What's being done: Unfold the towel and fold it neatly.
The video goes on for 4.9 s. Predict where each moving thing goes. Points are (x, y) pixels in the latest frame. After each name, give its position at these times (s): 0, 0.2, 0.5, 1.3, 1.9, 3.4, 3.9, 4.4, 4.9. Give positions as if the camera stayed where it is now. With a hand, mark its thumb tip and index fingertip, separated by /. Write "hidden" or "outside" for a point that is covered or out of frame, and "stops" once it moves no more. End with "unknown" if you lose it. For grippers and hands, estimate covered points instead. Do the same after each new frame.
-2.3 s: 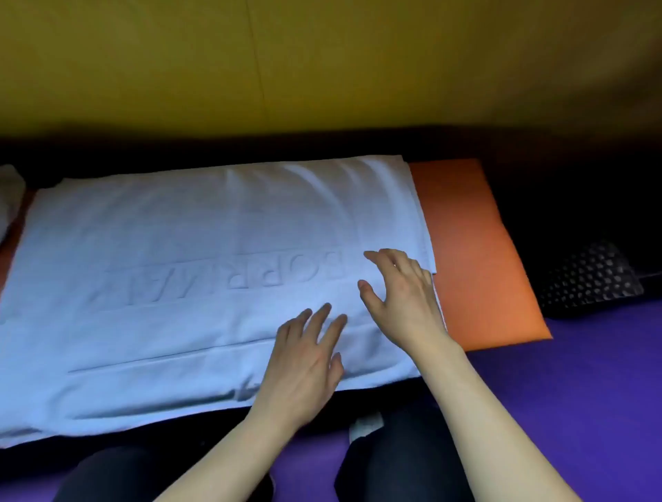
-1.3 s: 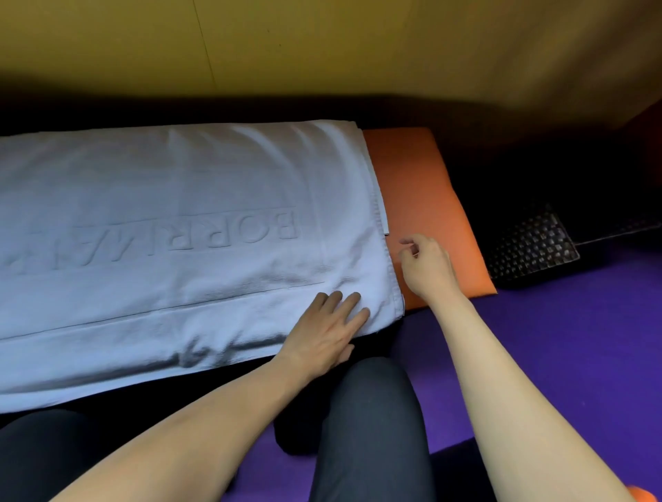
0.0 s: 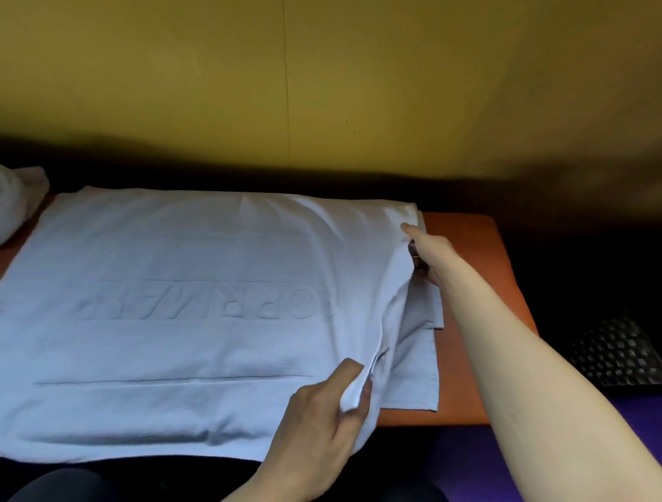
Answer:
white towel with embossed lettering: (212, 316) (206, 315) (206, 312) (204, 314) (227, 320) (192, 318) (167, 310) (133, 347) (122, 345)
left hand: (365, 393)/(371, 374) (359, 400)/(357, 381) (385, 438)/(374, 428) (335, 406)/(327, 426) (358, 403)/(369, 404) outside outside outside outside
right hand: (398, 226)/(405, 246) (392, 232)/(392, 246) (373, 227)/(400, 225) (418, 231)/(411, 220) (446, 165)/(439, 153) (211, 295)/(215, 274) (210, 440)/(235, 450) (226, 501)/(238, 480) (217, 453)/(230, 433)

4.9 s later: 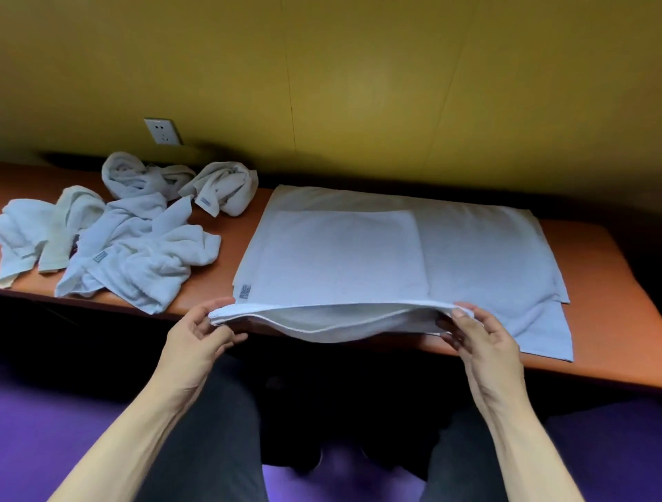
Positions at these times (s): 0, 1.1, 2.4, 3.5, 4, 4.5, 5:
white towel with embossed lettering: (336, 274) (349, 260) (296, 237) (324, 239) (473, 255) (601, 245) (594, 249)
left hand: (230, 329)/(235, 305) (281, 215)/(274, 207) (241, 259)/(254, 253) (295, 236)/(288, 226) (449, 250)/(455, 226) (582, 249)/(588, 220) (579, 252)/(570, 234)
right hand: (452, 312)/(455, 305) (419, 207)/(422, 218) (262, 264)/(268, 251) (346, 234)/(358, 222) (503, 256)/(516, 242) (632, 252)/(648, 238) (624, 251)/(647, 245)

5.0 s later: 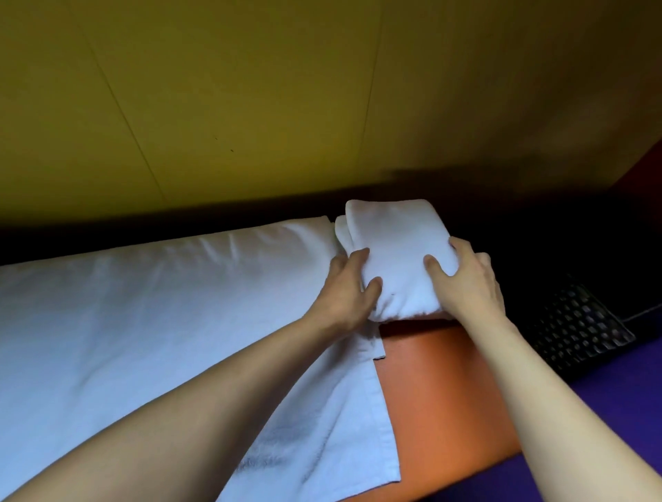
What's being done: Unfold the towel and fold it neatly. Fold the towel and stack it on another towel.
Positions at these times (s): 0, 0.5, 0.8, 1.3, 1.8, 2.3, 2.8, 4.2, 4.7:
white towel with embossed lettering: (401, 257) (391, 243) (395, 244) (405, 239) stops
plain white towel: (165, 342) (165, 342) (165, 342) (165, 342) (25, 445) outside outside outside outside
left hand: (378, 276)/(366, 247) (391, 296)/(389, 264) (367, 357)/(365, 307) (362, 498)/(350, 427) (273, 451)/(274, 441) (215, 426)/(205, 439) (11, 457)/outside outside outside
right hand: (431, 255)/(453, 236) (419, 266)/(430, 245) (421, 272)/(436, 251) (366, 357)/(372, 355) (341, 324)/(351, 346) (285, 267)/(300, 291) (232, 240)/(232, 242) outside outside

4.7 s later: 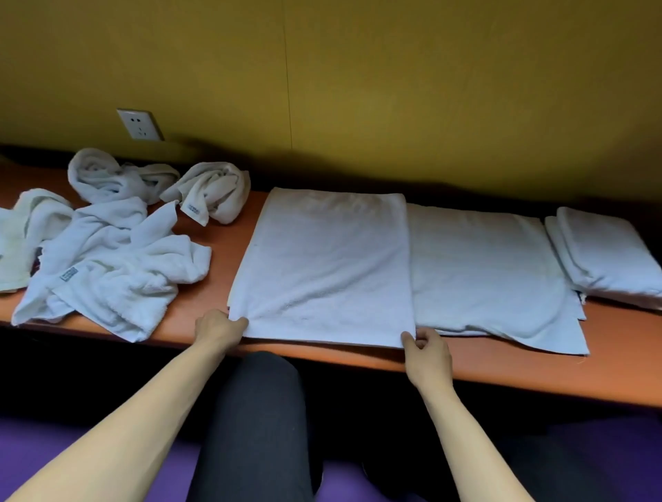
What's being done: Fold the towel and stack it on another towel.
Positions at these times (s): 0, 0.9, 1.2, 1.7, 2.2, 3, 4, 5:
plain white towel: (326, 269) (332, 304) (336, 293) (337, 273) (335, 278) (286, 259) (299, 268) (596, 348)
left hand: (245, 318)/(234, 329) (230, 362)/(228, 341) (243, 276)/(240, 281) (268, 210)/(265, 221) (304, 290)/(302, 271) (248, 288)/(247, 273) (272, 269)/(268, 268) (581, 376)/(558, 342)
right hand: (406, 334)/(409, 339) (440, 380)/(448, 363) (437, 285)/(436, 290) (416, 221)/(414, 232) (410, 274)/(420, 284) (272, 247)/(279, 243) (324, 261)/(327, 260) (637, 357)/(648, 345)

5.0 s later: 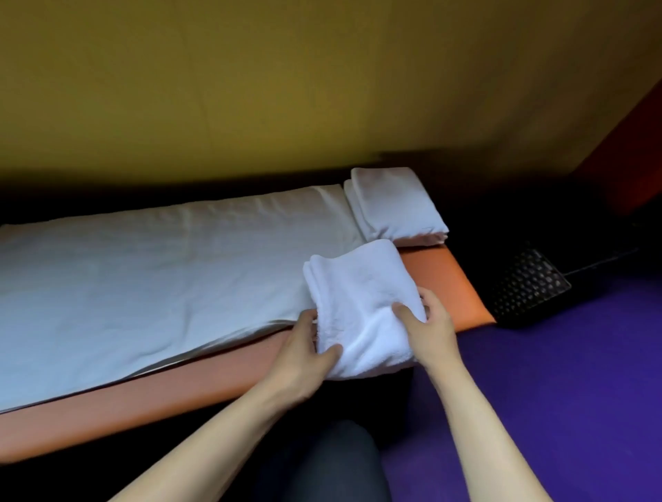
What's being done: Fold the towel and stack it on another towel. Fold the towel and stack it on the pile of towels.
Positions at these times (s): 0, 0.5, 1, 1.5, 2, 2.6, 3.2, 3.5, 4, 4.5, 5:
plain white towel: (364, 308) (435, 294) (432, 287) (437, 269) (420, 265) stops
off-white towel with faint stains: (165, 285) (165, 285) (165, 285) (165, 285) (165, 285) (184, 283) (197, 293) (203, 298) (155, 306) (150, 321) (157, 313)
left hand: (339, 349)/(328, 316) (393, 295)/(388, 268) (377, 230)/(403, 217) (381, 231)/(391, 204) (366, 319)/(354, 292) (345, 291)/(343, 294) (361, 328)/(359, 312) (367, 294)/(354, 303) (118, 325)/(115, 359) outside outside
right hand: (397, 305)/(402, 290) (457, 289)/(475, 270) (428, 316)/(436, 287) (430, 299)/(436, 275) (420, 295)/(425, 278) (350, 227)/(341, 249) (349, 208)/(346, 217) (369, 172)/(377, 191) (226, 169)/(229, 174) (42, 183)/(56, 190) (33, 252)/(39, 242)

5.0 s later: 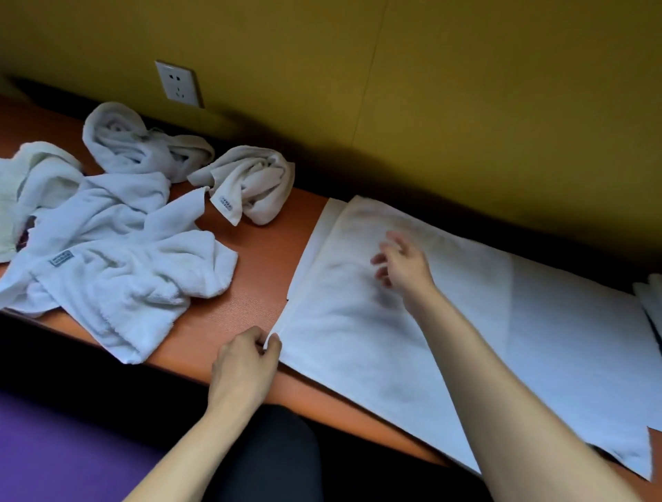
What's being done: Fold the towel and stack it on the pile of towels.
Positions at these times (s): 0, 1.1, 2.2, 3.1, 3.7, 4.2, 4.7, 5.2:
off-white towel with faint stains: (393, 321) (412, 399) (402, 345) (400, 335) (366, 322) (351, 312) (347, 311) (404, 319)
left hand: (273, 334)/(268, 354) (275, 461)/(260, 425) (329, 273)/(316, 297) (381, 363)/(384, 322) (306, 331)/(295, 310) (277, 313)/(287, 316) (310, 322)/(291, 307) (385, 332)/(383, 284)
right hand: (385, 244)/(385, 234) outside (541, 321)/(527, 336) (509, 374)/(512, 383) (428, 302)/(423, 295) (298, 331)/(309, 322) (394, 326)/(400, 328) (464, 344)/(460, 337)

